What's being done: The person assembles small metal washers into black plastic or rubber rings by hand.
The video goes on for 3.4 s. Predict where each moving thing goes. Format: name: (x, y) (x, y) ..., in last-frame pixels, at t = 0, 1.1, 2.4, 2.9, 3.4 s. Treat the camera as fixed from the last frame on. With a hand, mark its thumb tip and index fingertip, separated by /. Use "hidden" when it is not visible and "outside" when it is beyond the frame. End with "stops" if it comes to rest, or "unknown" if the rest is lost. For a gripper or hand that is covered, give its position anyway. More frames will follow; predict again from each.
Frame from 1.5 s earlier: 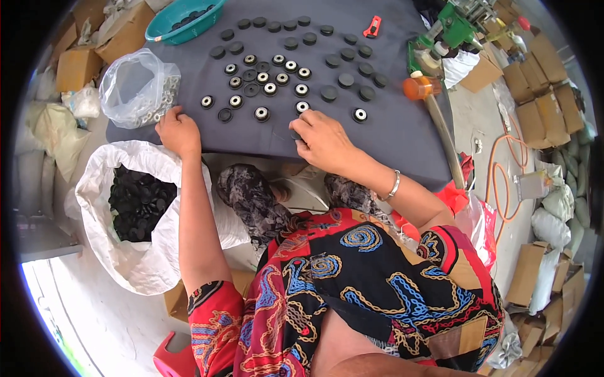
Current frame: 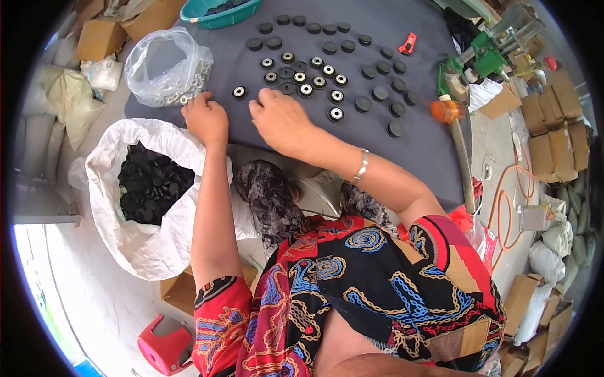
right hand: (258, 121)/(257, 107) (262, 123)/(260, 118) (173, 67)/(172, 65) (178, 74)/(177, 73) (166, 69)/(164, 68)

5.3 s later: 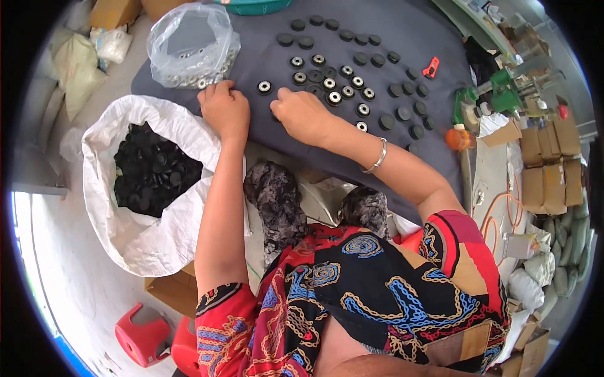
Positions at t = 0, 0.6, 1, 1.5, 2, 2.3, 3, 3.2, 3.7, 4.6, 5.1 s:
black round cap: (329, 72) hidden hidden hidden hidden hidden hidden hidden hidden (327, 61) (328, 46)
left hand: (229, 91)/(231, 84) (228, 90)/(229, 83) (231, 94)/(231, 88) (235, 90)/(235, 84) (248, 75)/(247, 74) (242, 81)/(241, 79) (244, 80)/(243, 80) (243, 84)/(243, 83) (243, 82)/(242, 82) (227, 91)/(227, 86) (229, 94)/(231, 87)
right hand: (279, 114)/(284, 111) (320, 57)/(324, 52) (317, 58)/(324, 54) (326, 73)/(330, 66) (343, 57)/(344, 52) (337, 57)/(338, 51) (338, 59)/(341, 51) (339, 60)/(341, 52) (343, 59)/(343, 52) (332, 69)/(328, 58) (328, 55)/(326, 44)

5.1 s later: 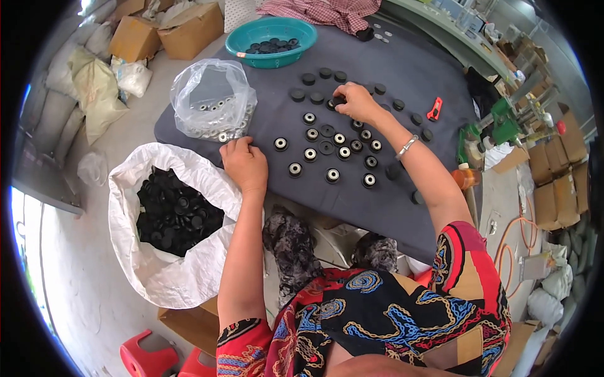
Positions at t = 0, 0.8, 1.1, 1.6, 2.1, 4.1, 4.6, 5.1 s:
black round cap: (327, 130) (327, 130) (327, 130) (324, 132) (327, 105) (334, 127) stops
left hand: (248, 147)/(250, 140) (249, 147)/(251, 141) (247, 141)/(248, 136) (250, 148)/(251, 142) (246, 141)/(247, 135) (237, 124)/(236, 115) outside/(54, 173) (400, 341)/(361, 144)
right hand: (339, 107)/(337, 96) (333, 104)/(333, 93) (331, 111)/(332, 102) (329, 134)/(329, 128) (325, 114)/(323, 103) (562, 169)/(565, 125) (558, 210)/(579, 187) (545, 189)/(548, 154)

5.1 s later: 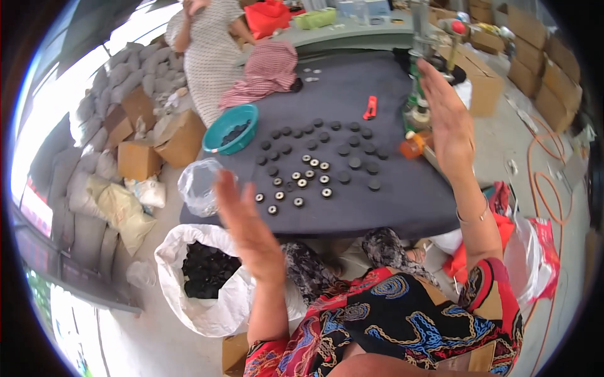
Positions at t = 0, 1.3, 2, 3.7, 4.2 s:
left hand: (243, 244)/(216, 176) (252, 202)/(254, 206) (250, 197)/(250, 198) (243, 205)/(243, 203) (243, 205)/(243, 203)
right hand: (458, 98)/(429, 70) (281, 170)/(270, 163) (291, 159)/(279, 158) (285, 177)/(281, 172) (286, 182)/(284, 174)

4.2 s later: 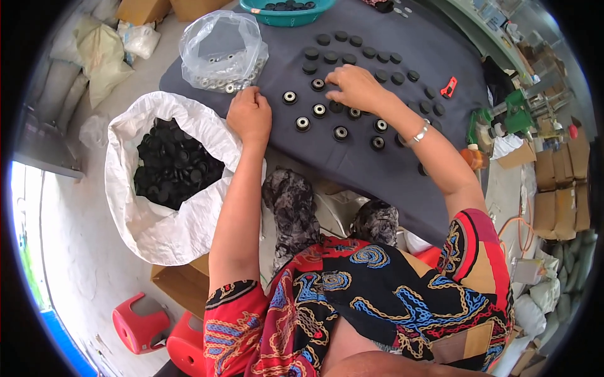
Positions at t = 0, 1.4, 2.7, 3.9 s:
black round cap: (336, 106) (312, 81) (317, 80) (318, 79)
right hand: (329, 94)/(331, 83) (318, 86)/(312, 73) (319, 85)/(314, 73) outside

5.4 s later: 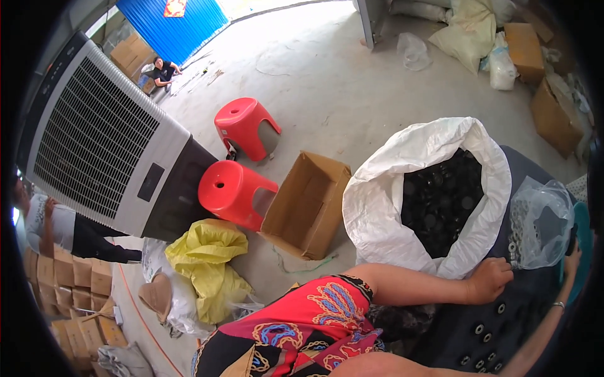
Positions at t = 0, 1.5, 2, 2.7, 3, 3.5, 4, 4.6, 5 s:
handful of black caps: hidden (559, 243) (559, 242) (576, 259) hidden (462, 336) (448, 342) (440, 361) (434, 364)
left hand: (501, 284)/(505, 280) (497, 278)/(501, 279) (498, 277)/(501, 277) (498, 275)/(501, 277) (504, 273)/(507, 271) (488, 315)/(491, 332) (472, 326)/(477, 346) (461, 350)/(462, 358) (451, 358)/(451, 360)
right hand: (558, 236)/(562, 226) (550, 250)/(553, 241) (549, 251)/(551, 247) (573, 260)/(577, 253) unknown

